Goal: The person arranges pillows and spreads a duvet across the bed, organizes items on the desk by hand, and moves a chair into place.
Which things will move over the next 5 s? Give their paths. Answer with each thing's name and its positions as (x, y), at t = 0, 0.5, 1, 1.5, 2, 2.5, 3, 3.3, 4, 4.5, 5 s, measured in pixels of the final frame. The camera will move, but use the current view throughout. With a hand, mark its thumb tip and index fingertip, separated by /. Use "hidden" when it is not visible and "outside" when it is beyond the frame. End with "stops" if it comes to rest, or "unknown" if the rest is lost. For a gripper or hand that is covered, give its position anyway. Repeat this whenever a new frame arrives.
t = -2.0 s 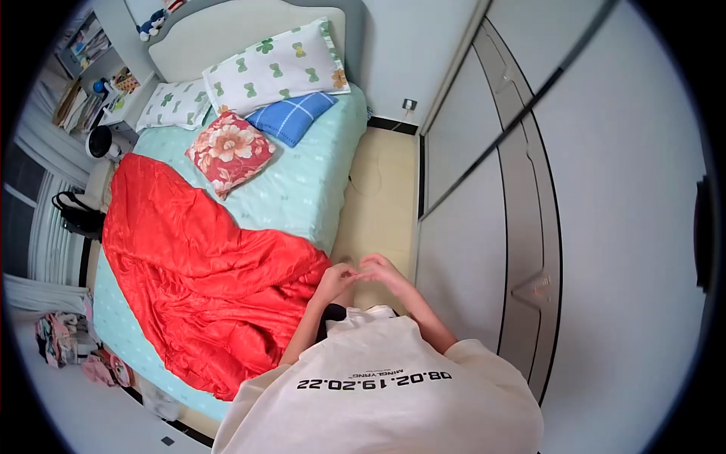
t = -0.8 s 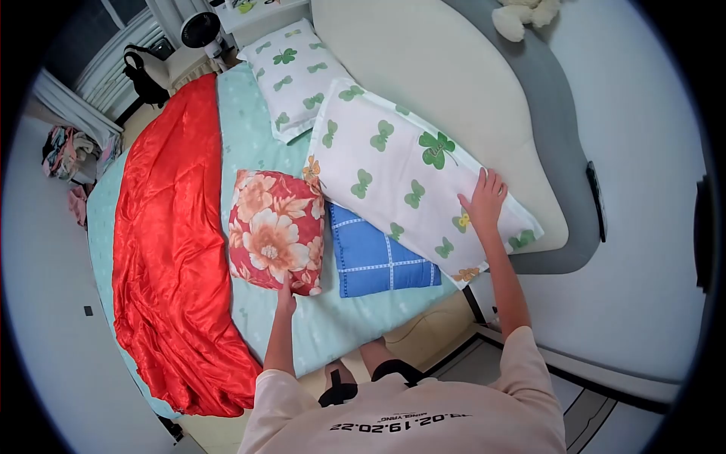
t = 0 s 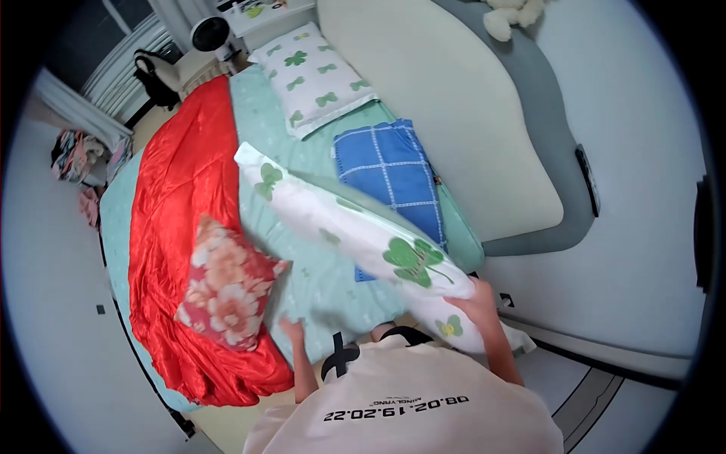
red floral cushion: (229, 285) (279, 257) stops
white pillow with green bows and clovers: (380, 244) (460, 245) (436, 227) (369, 199) (364, 237) (361, 232) (361, 234) (366, 217) (383, 188) stops
blue checked pillow: (388, 182) (372, 189) (243, 259) (227, 262) stops
small red lighter: hidden hidden hidden hidden (430, 176) (416, 169) (420, 181) (429, 204) (462, 229) (440, 244) (415, 260)
left hand: (299, 319)/(284, 315) (379, 242)/(371, 240) (209, 307)/(185, 298) (322, 272)/(325, 273) (339, 303)/(338, 306) (339, 289)/(331, 291) (336, 276)/(331, 277) (349, 267)/(344, 264) (382, 238)/(377, 238) (386, 247)/(371, 240) (396, 254)/(400, 250)
right hand: (448, 299)/(454, 285) (501, 346)/(512, 333) (482, 315)/(490, 296) (433, 234)/(433, 226) (435, 232)/(434, 224) (416, 169)/(420, 168) (414, 182)/(417, 186) (424, 199)/(424, 204) (459, 231)/(462, 232) (438, 243)/(443, 238) (404, 261)/(407, 268)

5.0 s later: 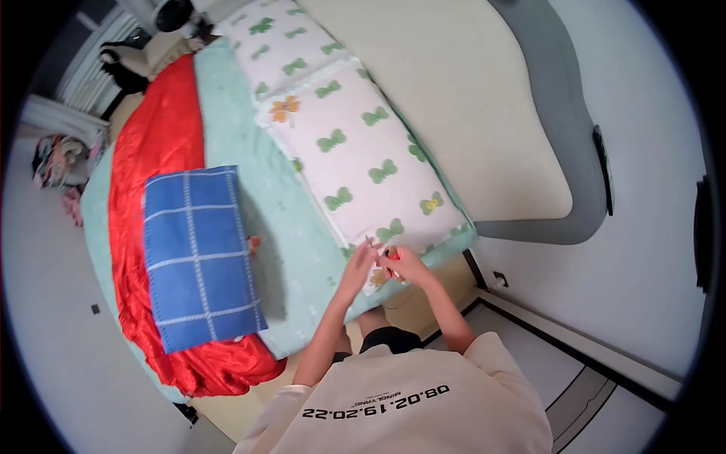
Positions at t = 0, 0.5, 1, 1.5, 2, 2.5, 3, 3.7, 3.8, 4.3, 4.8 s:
red floral cushion: (254, 245) (254, 245) (254, 245) (254, 245) (254, 245) (254, 245) (254, 245) (254, 245) (205, 273) (154, 315) (273, 217)
white pillow with green bows and clovers: (363, 165) (363, 165) (363, 165) (363, 165) (363, 165) (351, 174) (332, 181) stops
blue checked pillow: (200, 257) (202, 254) (242, 236) (398, 128) (405, 150) (439, 124) (418, 116) (355, 190) (349, 187) (288, 249) (278, 245)
small red lighter: (392, 255) (267, 290) (330, 268) (497, 205) (494, 167) (490, 141) (492, 142) hidden hidden hidden hidden
left hand: (370, 250)/(376, 243) (162, 316)/(160, 317) (223, 321)/(224, 315) (341, 257)/(345, 259) (332, 227)/(320, 242) (336, 216)/(335, 221) (323, 237)/(330, 235) (226, 307)/(243, 310) (213, 315)/(230, 314) (135, 316)/(145, 326) (175, 314)/(186, 328)
right hand: (381, 256)/(384, 264) (256, 295)/(263, 287) (246, 250)/(254, 244) (461, 202)/(486, 196) (445, 149)/(460, 148) (470, 137)/(490, 138) (465, 133)/(481, 124) (376, 206)/(385, 201) (359, 221)/(365, 207) (321, 246)/(331, 231) (399, 184)/(410, 168)

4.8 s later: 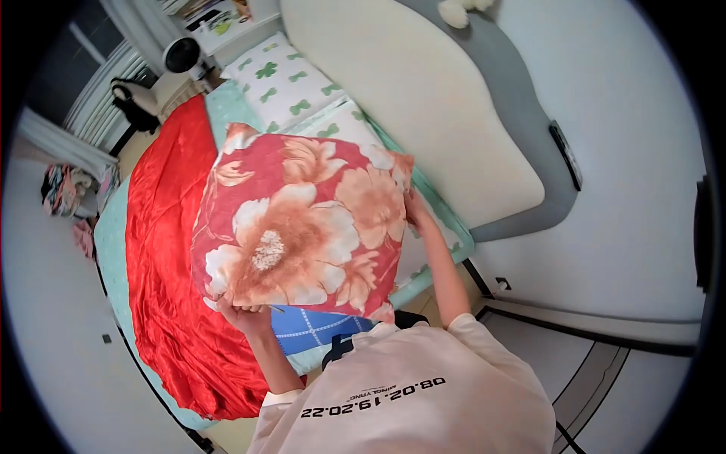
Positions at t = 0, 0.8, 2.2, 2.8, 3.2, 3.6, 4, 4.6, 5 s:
red floral cushion: (301, 224) (316, 236) (414, 194) (420, 186) stops
white pillow with green bows and clovers: (357, 131) (389, 188) (354, 202) stops
blue checked pillow: (318, 327) (318, 327) (318, 327) (318, 327) (318, 327) (318, 327) (298, 270) (272, 279) (313, 295)
small red lighter: hidden (438, 270) hidden hidden (441, 203) (335, 284) hidden hidden hidden
left hand: (223, 294)/(231, 307) (283, 250)/(284, 268) (406, 226)/(399, 233) (403, 213)/(392, 190) (384, 211)/(389, 206) (321, 274)/(332, 268) (296, 329)/(299, 328) (252, 333)/(265, 336) (273, 329)/(274, 326)
right hand: (398, 196)/(405, 183) (452, 249)/(446, 252) (449, 198)/(464, 185) (449, 192)/(456, 180) (430, 204)/(433, 199) (335, 296)/(331, 276) (328, 285)/(339, 274) (313, 298)/(316, 277) (343, 282)/(342, 265)

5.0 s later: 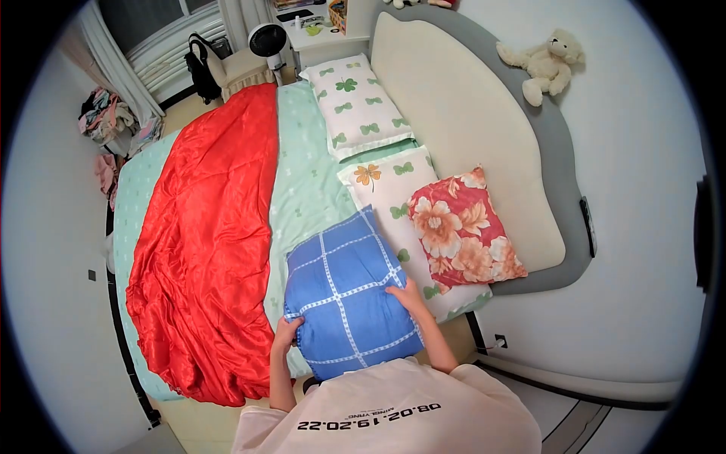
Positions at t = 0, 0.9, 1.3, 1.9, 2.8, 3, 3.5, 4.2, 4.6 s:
blue checked pillow: (349, 297) (361, 252) (364, 115) (361, 97) (357, 100) (358, 96) (352, 99) stops
small red lighter: hidden hidden hidden hidden hidden hidden hidden (333, 362) (274, 426)
left hand: (302, 318)/(302, 316) (319, 284)/(314, 279) (324, 112)/(312, 114) (329, 207)/(306, 192) (334, 225)/(321, 214) (335, 226)/(322, 215) (333, 224)/(322, 212) (320, 345)/(322, 343) (256, 413)/(257, 411)
right hand: (388, 289)/(390, 275) (411, 239)/(409, 228) (420, 94)/(423, 87) (382, 148)/(390, 153) (361, 131)/(361, 135) (356, 113)/(356, 113) (355, 161)/(349, 161) (336, 327)/(335, 328) (267, 392)/(269, 393)

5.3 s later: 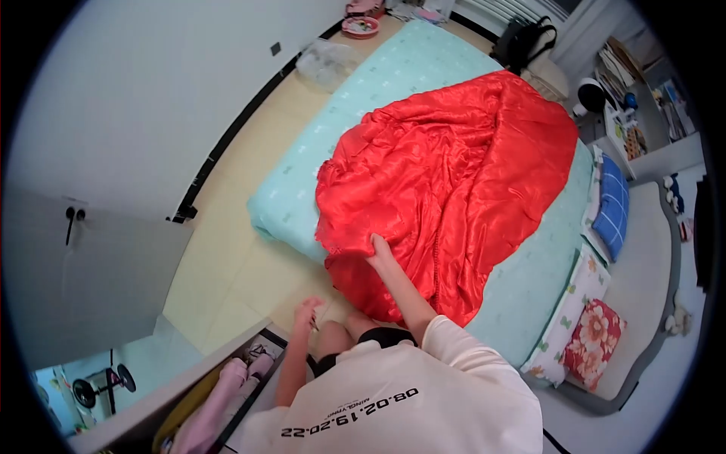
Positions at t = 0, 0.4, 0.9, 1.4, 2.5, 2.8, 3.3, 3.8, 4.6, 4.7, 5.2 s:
red satin duvet: (442, 193) (438, 195) (404, 152) (409, 179) (486, 213) (438, 205) (408, 195) (438, 183) (462, 206) (470, 199) (491, 208)
small red lighter: (313, 322) (350, 261) hidden hidden hidden hidden hidden hidden hidden hidden hidden
left hand: (315, 295)/(319, 299) (352, 224)/(357, 243) (234, 52)/(263, 48) (260, 110)/(253, 119) (207, 82)/(211, 92) (256, 170)/(257, 171) (291, 259)/(289, 265) (375, 228)/(379, 235) (275, 317)/(263, 297) (292, 331)/(276, 311) (256, 309)/(258, 302)
right hand: (374, 237)/(371, 235) (440, 335)/(444, 318) (368, 291)/(366, 282) (352, 296)/(359, 299) (552, 417)/(552, 409) (490, 400)/(488, 392) (480, 343)/(472, 336) (454, 345)/(467, 331) (488, 295)/(504, 289) (480, 270)/(503, 261) (542, 374)/(544, 371)

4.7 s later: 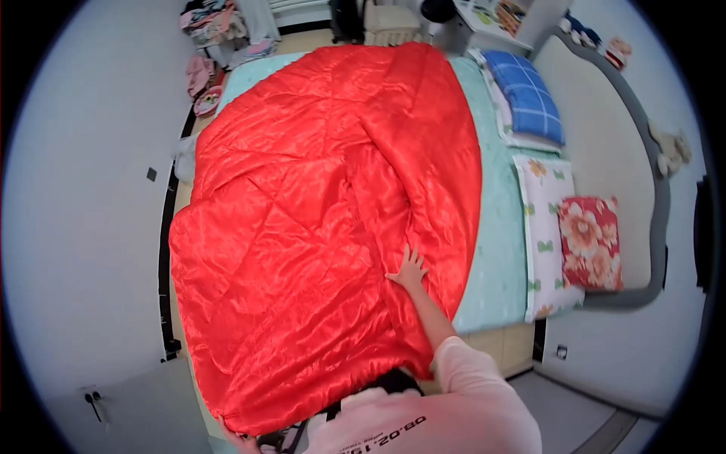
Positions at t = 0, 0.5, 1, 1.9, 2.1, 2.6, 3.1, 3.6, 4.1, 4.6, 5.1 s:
red satin duvet: (323, 227) (354, 218) (339, 160) (230, 139) (312, 270) (362, 245) (355, 213) (345, 94) hidden (291, 94) (330, 190)
left hand: (235, 424)/(222, 412) (209, 416)/(211, 411) (214, 206)/(228, 207) unknown
right hand: (397, 273)/(415, 250) (540, 327)/(541, 321) (467, 184)/(472, 176) (652, 195)/(658, 191) (632, 244)/(636, 239) (583, 315)/(585, 310) (457, 355)/(458, 352) (473, 42)/(474, 38) unknown

